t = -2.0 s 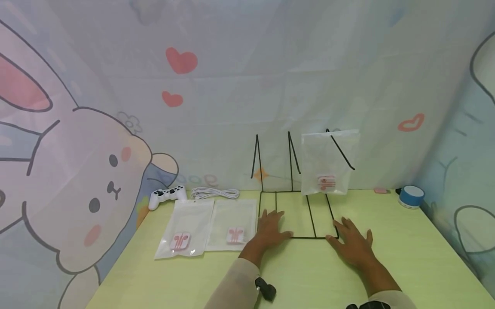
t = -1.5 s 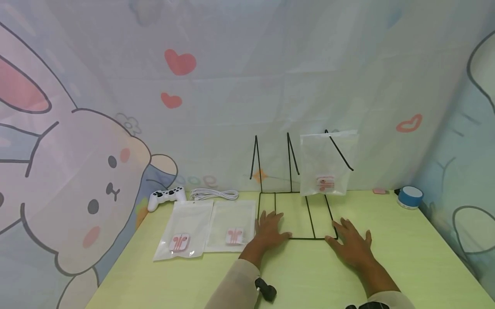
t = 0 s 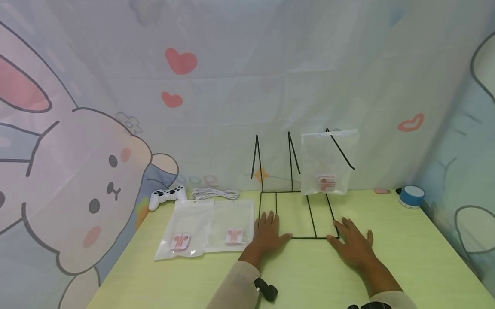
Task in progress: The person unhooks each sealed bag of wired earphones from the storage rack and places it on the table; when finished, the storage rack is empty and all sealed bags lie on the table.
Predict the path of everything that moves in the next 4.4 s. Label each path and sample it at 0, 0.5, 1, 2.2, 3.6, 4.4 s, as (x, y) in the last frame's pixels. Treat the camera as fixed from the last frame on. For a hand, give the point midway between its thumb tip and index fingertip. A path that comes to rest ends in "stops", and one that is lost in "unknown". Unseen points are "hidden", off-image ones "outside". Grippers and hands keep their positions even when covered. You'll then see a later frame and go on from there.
sealed bag of pink earphones: (328, 164) (328, 164) (328, 164) (328, 164) (336, 173) (345, 178)
right hand: (322, 223) (331, 215) (341, 196) (333, 177) (337, 185) (348, 190)

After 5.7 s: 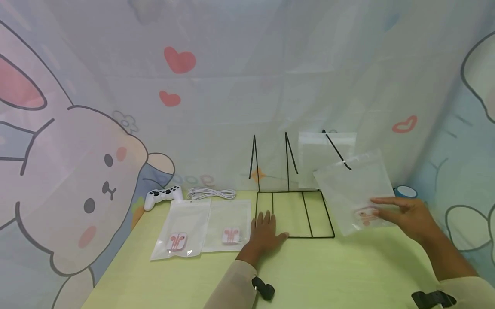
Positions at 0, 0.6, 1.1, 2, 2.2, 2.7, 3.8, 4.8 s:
sealed bag of pink earphones: (356, 192) (359, 199) (360, 200) (365, 210) (366, 214) (363, 220) (365, 225) (360, 228)
right hand: (363, 203) (366, 208) (368, 211) (370, 217) (369, 220) (363, 223) stops

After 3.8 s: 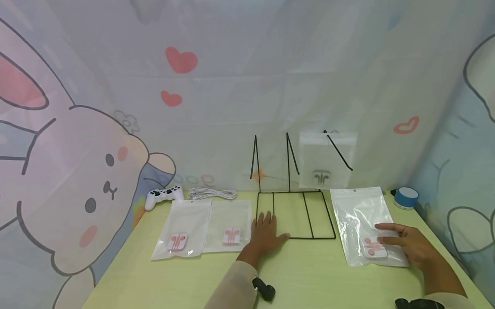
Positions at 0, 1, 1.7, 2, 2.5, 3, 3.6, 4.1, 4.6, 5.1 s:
sealed bag of pink earphones: (367, 226) (363, 229) (363, 230) (362, 236) stops
right hand: (365, 227) (364, 227) (366, 225) (366, 224) (363, 212) (347, 196) (337, 180) (332, 174) (325, 177) (329, 178)

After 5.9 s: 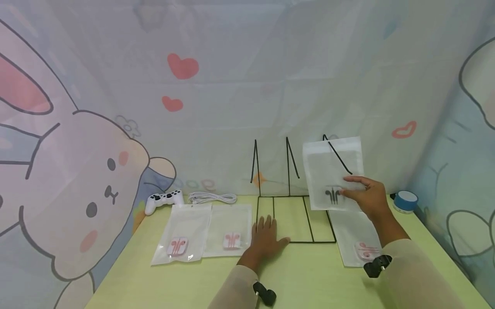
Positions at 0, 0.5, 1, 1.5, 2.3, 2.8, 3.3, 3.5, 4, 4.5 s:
sealed bag of black earphones: (335, 174) (339, 180) (345, 185) (349, 189) (357, 200) (360, 205) (361, 207) (362, 208) (363, 215) (367, 218)
right hand: (334, 183) (340, 189) (347, 193) (354, 198) (362, 209) (366, 213) (367, 216) (368, 217) (369, 222) (370, 222)

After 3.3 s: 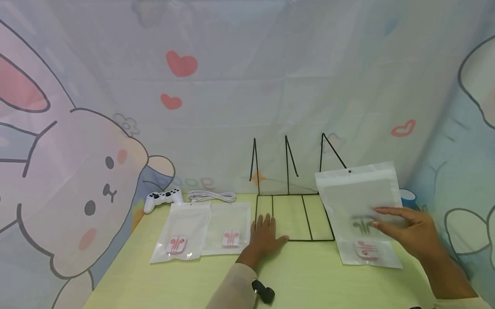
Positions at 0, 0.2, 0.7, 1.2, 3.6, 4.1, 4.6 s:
sealed bag of black earphones: (360, 205) (360, 206) (361, 213) (365, 216) hidden hidden (409, 245)

